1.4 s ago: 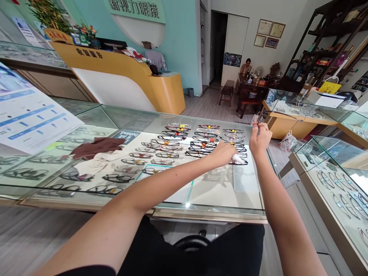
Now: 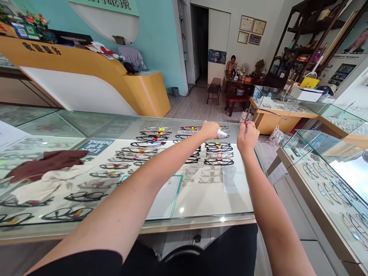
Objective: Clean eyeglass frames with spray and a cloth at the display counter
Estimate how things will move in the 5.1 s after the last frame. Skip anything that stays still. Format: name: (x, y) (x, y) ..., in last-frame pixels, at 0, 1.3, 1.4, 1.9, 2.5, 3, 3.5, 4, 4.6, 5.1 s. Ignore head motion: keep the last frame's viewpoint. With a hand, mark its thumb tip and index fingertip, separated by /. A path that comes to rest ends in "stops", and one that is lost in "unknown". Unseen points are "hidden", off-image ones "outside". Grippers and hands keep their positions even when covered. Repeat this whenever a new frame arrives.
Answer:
dark-rimmed eyeglasses: (248, 115) (248, 116) (248, 115) (248, 115) (248, 115) (247, 115) (246, 117) (193, 106) (213, 145) (199, 159)
small white spray bottle: (220, 133) (220, 144) (220, 142) (219, 140) (219, 141) (220, 157) (213, 141) (147, 99) (187, 134) (167, 160)
left hand: (219, 137)/(218, 134) (218, 149)/(217, 147) (217, 147)/(217, 146) (217, 145)/(217, 143) (216, 146)/(217, 142) (219, 162)/(216, 161) (221, 147)/(211, 146) (103, 43)/(155, 111) (179, 116)/(192, 138) (161, 136)/(168, 167)
right hand: (244, 123)/(239, 124) (243, 124)/(238, 124) (243, 124)/(238, 124) (242, 123)/(238, 124) (242, 123)/(238, 123) (242, 123)/(238, 124) (242, 125)/(238, 126) (185, 106)/(179, 113) (210, 148)/(204, 151) (194, 168)/(184, 166)

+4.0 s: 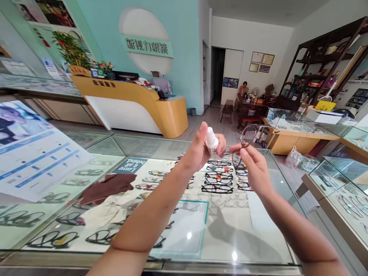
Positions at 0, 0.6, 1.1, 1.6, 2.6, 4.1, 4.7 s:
dark-rimmed eyeglasses: (244, 146) (248, 175) (237, 191) (233, 193) (238, 193) (231, 196) (228, 195)
small white spray bottle: (212, 143) (230, 166) (209, 191) (209, 191) (221, 202) (156, 156) (154, 157)
left hand: (204, 113)/(215, 151) (232, 154)/(232, 170) (208, 168)/(209, 198) (222, 192)/(210, 194) (234, 209)/(218, 204) (151, 149)/(144, 144) (122, 196)/(115, 196)
right hand: (240, 147)/(229, 150) (247, 179)/(237, 179) (235, 201)/(223, 197) (234, 200)/(224, 204) (238, 195)/(226, 199) (232, 201)/(223, 203) (229, 201)/(223, 204)

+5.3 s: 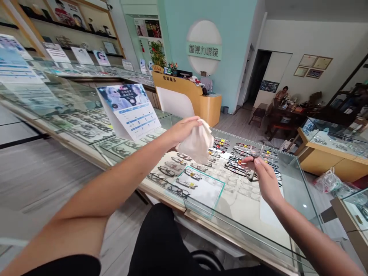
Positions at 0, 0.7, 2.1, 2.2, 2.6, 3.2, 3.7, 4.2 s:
dark-rimmed eyeglasses: (253, 166) (270, 133) (265, 138) (264, 138) (256, 138) (259, 134) (258, 134) (261, 136)
cream cleaning cloth: (197, 141) (254, 141) (254, 139) (255, 140) (259, 131) (259, 129) stops
left hand: (201, 122)/(199, 124) (264, 128)/(250, 132) (261, 134)/(262, 130) (263, 130)/(262, 128) (261, 125)/(249, 121) (265, 127)/(249, 118) (266, 124)/(254, 130) (264, 130)/(259, 128)
right hand: (254, 157)/(244, 163) (270, 128)/(258, 138) (262, 132)/(255, 140) (260, 132)/(254, 142) (252, 132)/(246, 142) (256, 130)/(246, 140) (258, 130)/(248, 140) (259, 131)/(252, 142)

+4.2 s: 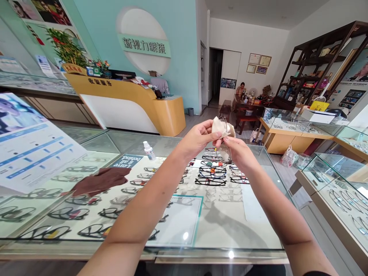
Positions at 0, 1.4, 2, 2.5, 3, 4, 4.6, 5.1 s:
dark-rimmed eyeglasses: (225, 140) (229, 143) (228, 141) (227, 140) (227, 140) (225, 145) (239, 128) (236, 130)
cream cleaning cloth: (221, 132) (221, 136) (219, 131) (217, 132) (217, 131) (215, 132) (232, 144) (229, 145)
left hand: (226, 133)/(222, 130) (236, 138)/(217, 160) (238, 134)/(227, 142) (237, 134)/(225, 144) (237, 136)/(224, 140) (222, 121)/(211, 141) (232, 132)/(228, 149) (239, 133)/(227, 148)
right hand: (221, 135)/(217, 148) (225, 144)/(220, 161) (226, 140)/(221, 157) (223, 140)/(220, 159) (226, 139)/(222, 158) (223, 142)/(218, 161) (243, 123)/(230, 134) (239, 125)/(219, 130)

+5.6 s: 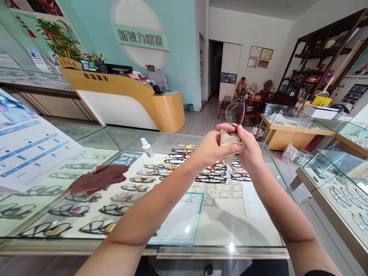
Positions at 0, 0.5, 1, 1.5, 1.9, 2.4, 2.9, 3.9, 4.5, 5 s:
dark-rimmed eyeglasses: (234, 126) (239, 125) (243, 125) (241, 127) (240, 128) (240, 128) (249, 121) (242, 140) (234, 124) (227, 113)
cream cleaning cloth: (229, 143) (231, 141) (233, 142) (230, 141) (228, 140) (230, 141) (224, 136) (212, 141) (199, 134) (190, 129)
left hand: (249, 150)/(230, 146) (249, 138)/(241, 141) (240, 134)/(232, 147) (245, 138)/(238, 139) (238, 128)/(226, 147) (248, 140)/(239, 138) (225, 117)/(225, 133) (235, 151)/(226, 115) (229, 139)/(208, 104) (217, 124)/(192, 99)
right hand: (237, 122)/(219, 128) (243, 121)/(220, 121) (245, 120)/(223, 121) (242, 124)/(222, 120) (240, 125)/(218, 122) (239, 127)/(224, 122) (250, 117)/(237, 118) (241, 141)/(237, 157) (243, 138)/(255, 112) (246, 130)/(260, 112)

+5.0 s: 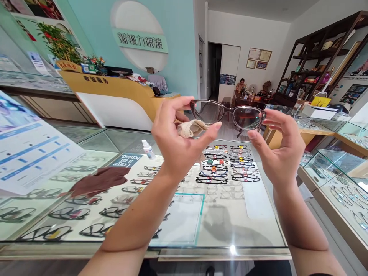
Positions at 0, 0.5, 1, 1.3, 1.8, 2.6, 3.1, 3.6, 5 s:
dark-rimmed eyeglasses: (229, 114) (235, 113) (234, 115) (236, 112) (232, 111) (236, 112) (233, 113) (238, 111) (232, 115)
left hand: (220, 125)/(195, 100) (225, 126)/(204, 105) (223, 128)/(204, 104) (217, 122)/(205, 99) (221, 125)/(203, 97) (218, 120)/(207, 99) (225, 129)/(206, 101) (220, 122)/(207, 100) (224, 124)/(202, 108)
right hand: (248, 130)/(262, 113) (254, 127)/(264, 108) (253, 127)/(263, 110) (256, 126)/(267, 108) (252, 126)/(258, 111) (253, 125)/(264, 112) (253, 126)/(259, 111) (254, 126)/(269, 107) (251, 125)/(258, 113)

